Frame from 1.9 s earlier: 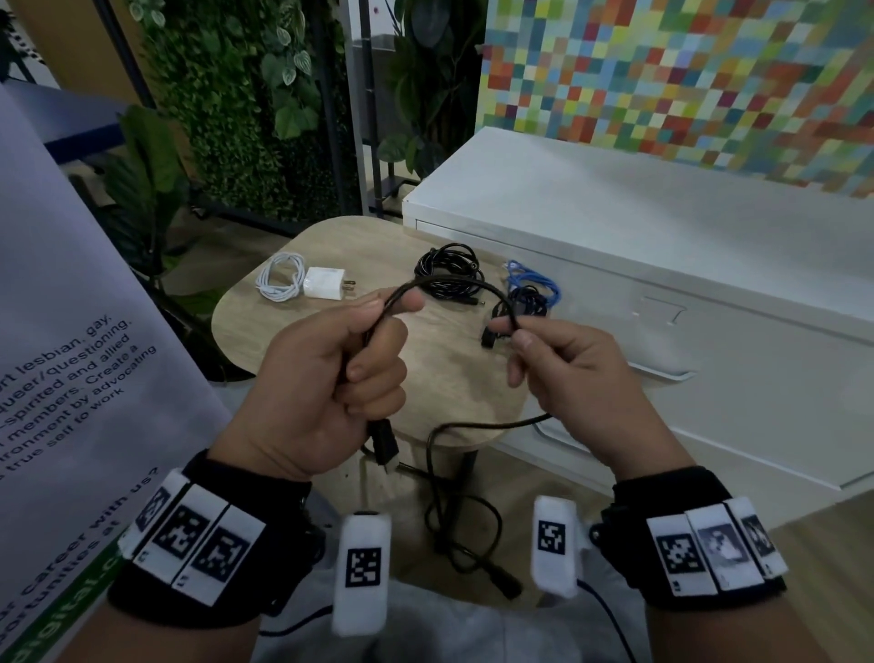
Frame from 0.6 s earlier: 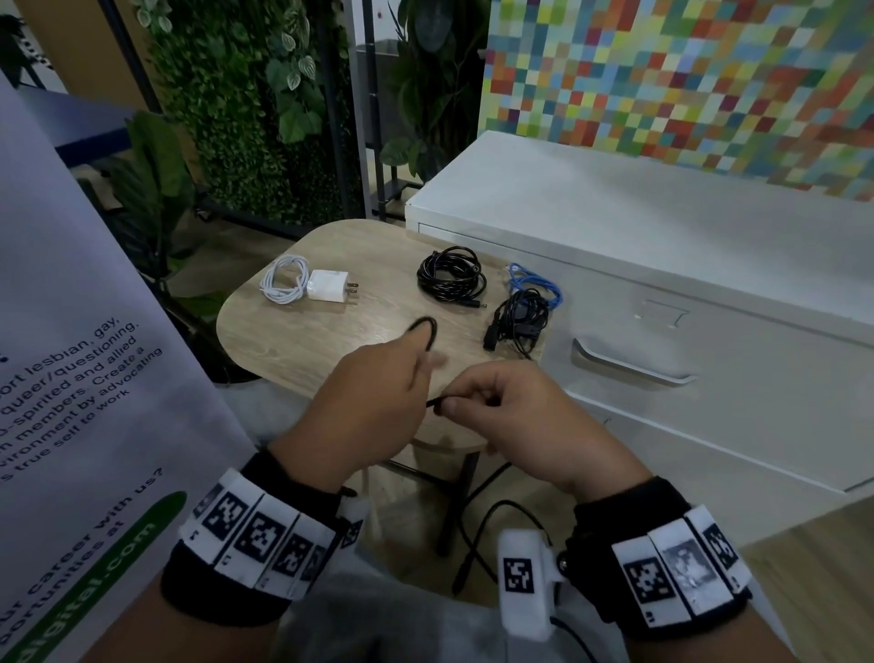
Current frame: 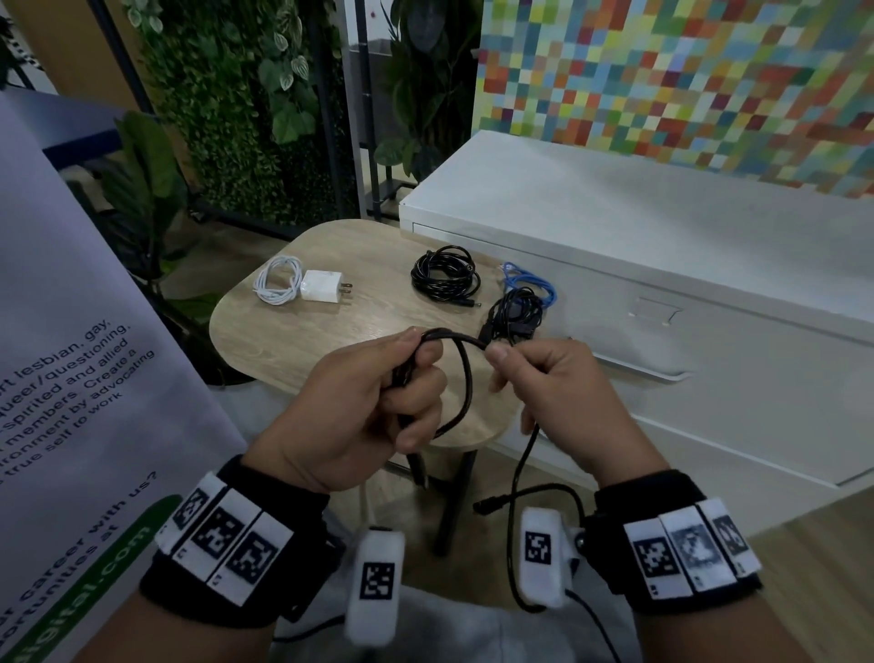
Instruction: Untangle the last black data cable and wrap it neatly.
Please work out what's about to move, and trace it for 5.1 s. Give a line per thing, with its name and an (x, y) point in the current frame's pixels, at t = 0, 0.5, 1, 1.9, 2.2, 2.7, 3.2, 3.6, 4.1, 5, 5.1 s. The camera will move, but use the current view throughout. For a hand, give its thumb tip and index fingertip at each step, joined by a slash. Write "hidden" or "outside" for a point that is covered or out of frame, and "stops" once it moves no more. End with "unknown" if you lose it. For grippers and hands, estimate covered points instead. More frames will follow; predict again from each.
black HDMI cable: (451, 362) (432, 334) (458, 401) (425, 352) (423, 356) (413, 359) (446, 373) (448, 405) (454, 396) (458, 347) (455, 344)
left hand: (421, 328)/(428, 366) (450, 337)/(458, 334) (457, 374)/(444, 428) (400, 332)/(414, 345) (390, 323)/(395, 355) (399, 310)/(438, 303) (447, 363)/(444, 400) (436, 358)/(423, 408) (446, 328)/(438, 390) (425, 302)/(448, 355) (427, 296)/(440, 354)
right hand: (489, 347)/(494, 390) (425, 417)/(416, 421) (462, 404)/(466, 398) (548, 331)/(521, 327) (538, 329)/(511, 337) (446, 396)/(449, 415) (465, 399)/(462, 388) (513, 338)/(502, 344) (508, 316)/(486, 350) (456, 360)/(473, 303) (447, 363)/(463, 298)

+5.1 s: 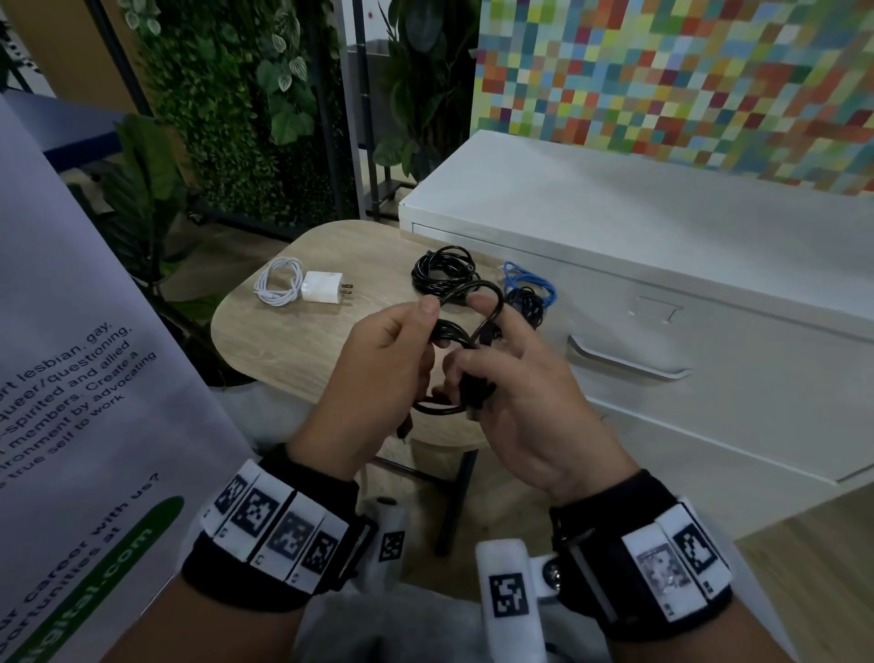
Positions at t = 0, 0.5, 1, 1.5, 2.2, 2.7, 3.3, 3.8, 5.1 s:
black HDMI cable: (456, 344) (442, 345) (415, 329) (448, 333) (454, 332) (450, 342) (459, 363) (424, 341) (421, 354)
left hand: (428, 296)/(442, 354) (406, 298)/(416, 335) (365, 279)/(391, 309) (392, 283)/(422, 319) (399, 281)/(431, 329) (395, 277)/(436, 308) (448, 323)/(451, 362) (394, 297)/(408, 331) (396, 356)/(407, 331)
right hand: (448, 363)/(464, 298) (461, 356)/(470, 342) (506, 344)/(500, 334) (457, 354)/(457, 318) (470, 332)/(466, 325) (454, 364)/(451, 353) (483, 382)/(479, 356) (457, 356)/(455, 347) (455, 353)/(443, 348)

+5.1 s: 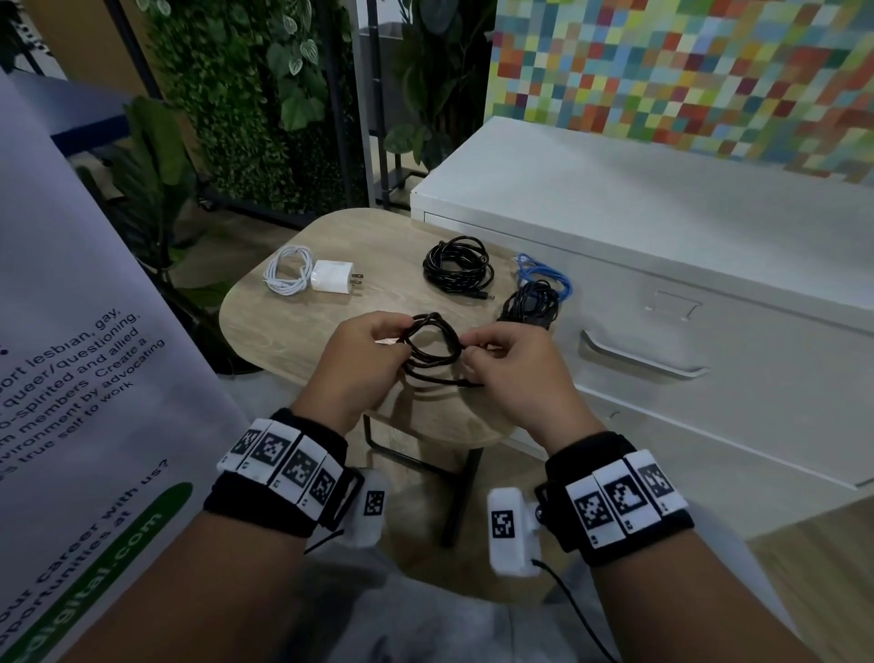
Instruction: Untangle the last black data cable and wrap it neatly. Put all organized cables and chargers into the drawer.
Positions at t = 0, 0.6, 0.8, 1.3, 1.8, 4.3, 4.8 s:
black HDMI cable: (432, 347) (423, 342) (426, 342) (405, 342) stops
left hand: (406, 349)/(418, 324) (415, 324)/(426, 315) (425, 320)/(435, 313) (512, 330)/(526, 329) (558, 381)/(572, 383) unknown
right hand: (467, 347)/(456, 342) (448, 343)/(437, 330) (459, 335)/(448, 326) (533, 333)/(519, 332) (605, 369)/(595, 374) unknown

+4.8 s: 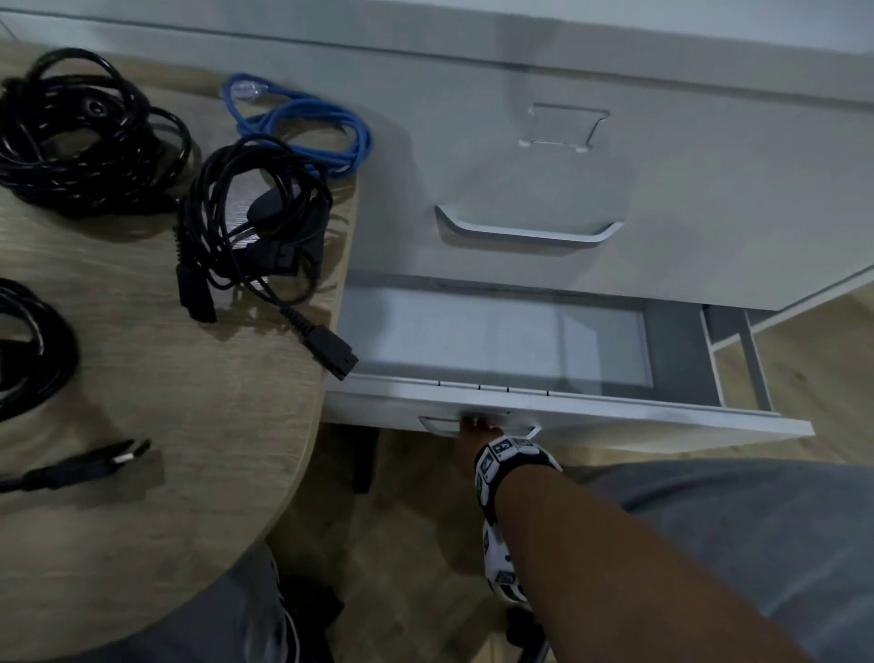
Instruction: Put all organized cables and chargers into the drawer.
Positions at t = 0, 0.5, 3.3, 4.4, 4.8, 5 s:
blue network cable: (300, 126) (300, 126) hidden (465, 359) stops

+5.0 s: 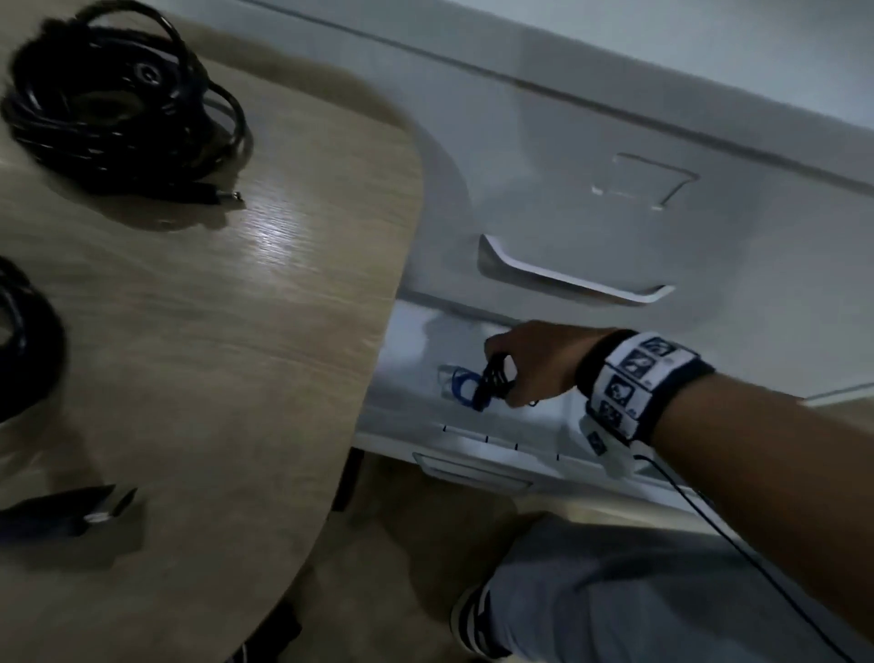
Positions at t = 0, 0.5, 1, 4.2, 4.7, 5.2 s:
coiled black braided cable: (120, 107) hidden hidden hidden (432, 391) (432, 391)

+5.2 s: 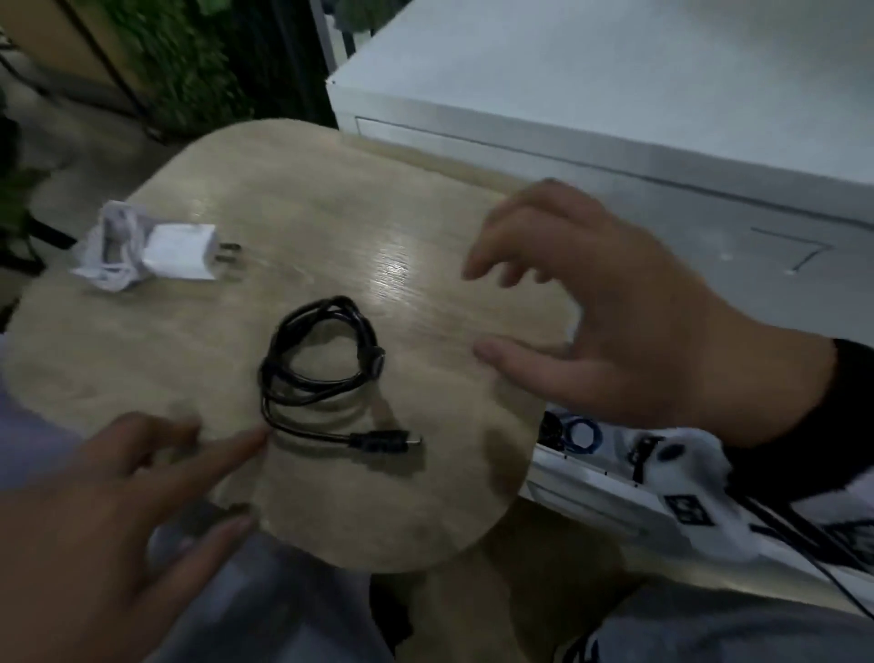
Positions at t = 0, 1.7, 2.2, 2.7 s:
black HDMI cable: (322, 366) hidden (598, 445) (598, 445)
white charger with coiled cable: (150, 250) hidden hidden (233, 257)

